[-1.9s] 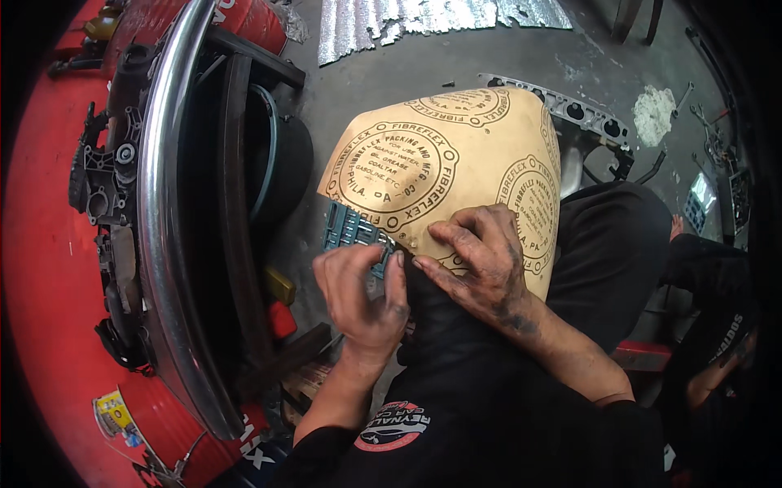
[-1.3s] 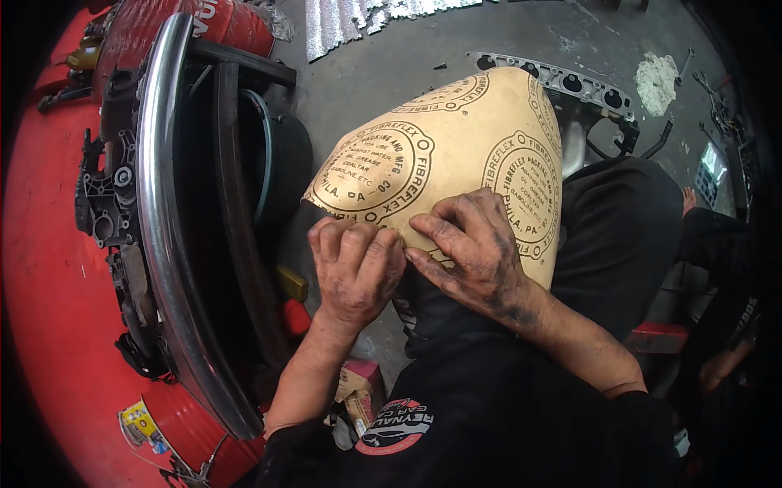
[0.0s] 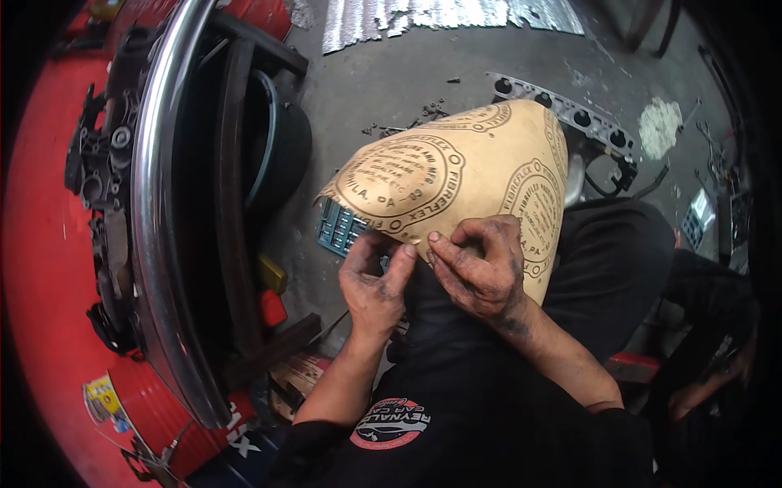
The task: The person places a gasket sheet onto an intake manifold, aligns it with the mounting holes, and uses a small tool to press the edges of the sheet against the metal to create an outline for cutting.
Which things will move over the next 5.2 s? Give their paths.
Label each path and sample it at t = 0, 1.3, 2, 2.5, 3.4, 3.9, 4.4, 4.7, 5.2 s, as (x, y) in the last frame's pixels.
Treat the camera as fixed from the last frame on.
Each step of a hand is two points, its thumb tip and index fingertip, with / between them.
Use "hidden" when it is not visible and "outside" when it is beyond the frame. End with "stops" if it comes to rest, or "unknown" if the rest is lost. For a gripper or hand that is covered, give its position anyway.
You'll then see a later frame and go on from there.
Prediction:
tan printed gasket sheet: (470, 181) (690, 53) (588, 101) (568, 100) (573, 100) (574, 97) (569, 95) (575, 103) (573, 94)
left hand: (410, 246)/(400, 243) outside (558, 124)/(557, 131) (538, 108)/(537, 113) (541, 112)/(536, 123) (556, 114)/(549, 125) (545, 118)/(536, 114) (548, 116)/(549, 107) (547, 121)/(549, 112)

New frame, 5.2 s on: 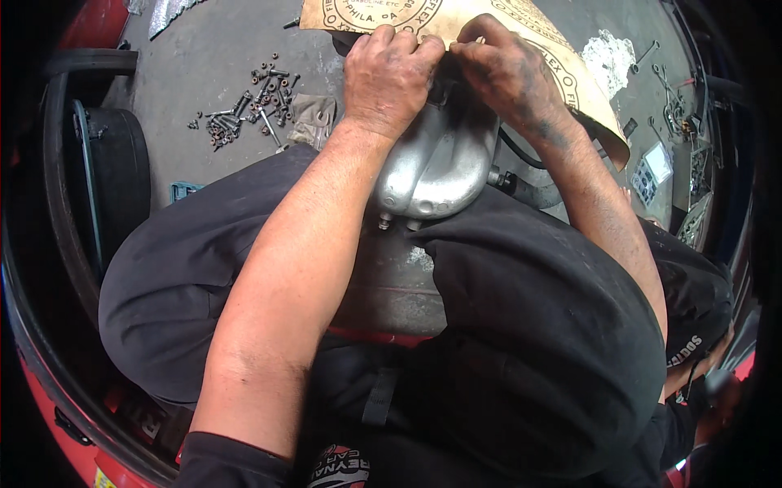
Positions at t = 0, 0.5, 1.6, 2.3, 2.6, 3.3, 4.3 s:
tan printed gasket sheet: (479, 10) (469, 12) (486, 15) (480, 21) (471, 14) (474, 13) (418, 12)
left hand: (431, 58)/(434, 43) (436, 91)/(439, 44) (433, 107)/(442, 46) (406, 108)/(422, 42) (411, 107)/(421, 41) (438, 112)/(435, 51) outside/(302, 0)
right hand: (465, 64)/(453, 48) (462, 58)/(456, 52) (463, 49)/(467, 4) (610, 136)/(587, 108) (553, 140)/(562, 86) (454, 66)/(430, 20) (444, 40)/(428, 5)

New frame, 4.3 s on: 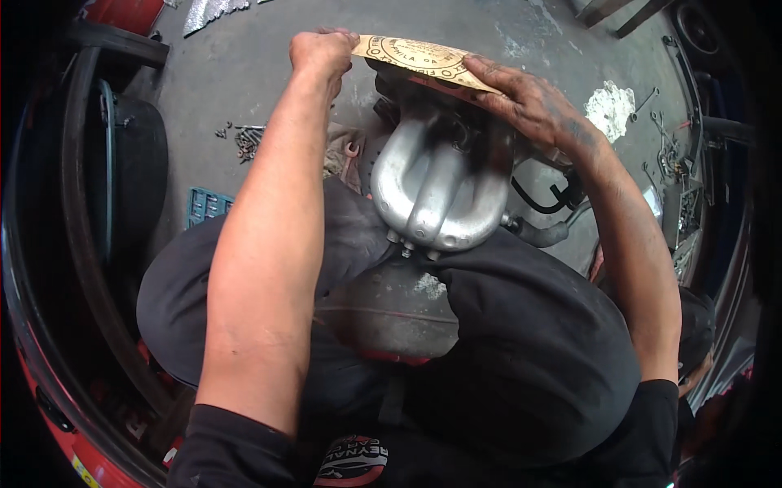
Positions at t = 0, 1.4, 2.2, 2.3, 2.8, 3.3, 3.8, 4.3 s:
tan printed gasket sheet: (458, 67) (499, 75) (536, 100) (537, 101) (534, 113) (515, 94) (526, 87) (520, 78)
left hand: (357, 34)/(353, 35) (448, 89)/(461, 59) (456, 111)/(466, 102) (451, 110)/(464, 102) (459, 115)/(474, 110) (458, 111)/(479, 106) (466, 120)/(482, 109) (467, 126)/(478, 111)
right hand: (480, 99)/(468, 62) (513, 144)/(500, 103) (614, 175)/(626, 170) (603, 181)/(627, 177) (572, 181)/(586, 168) (569, 182)/(569, 168) (556, 185)/(562, 171) (546, 164)/(549, 147)

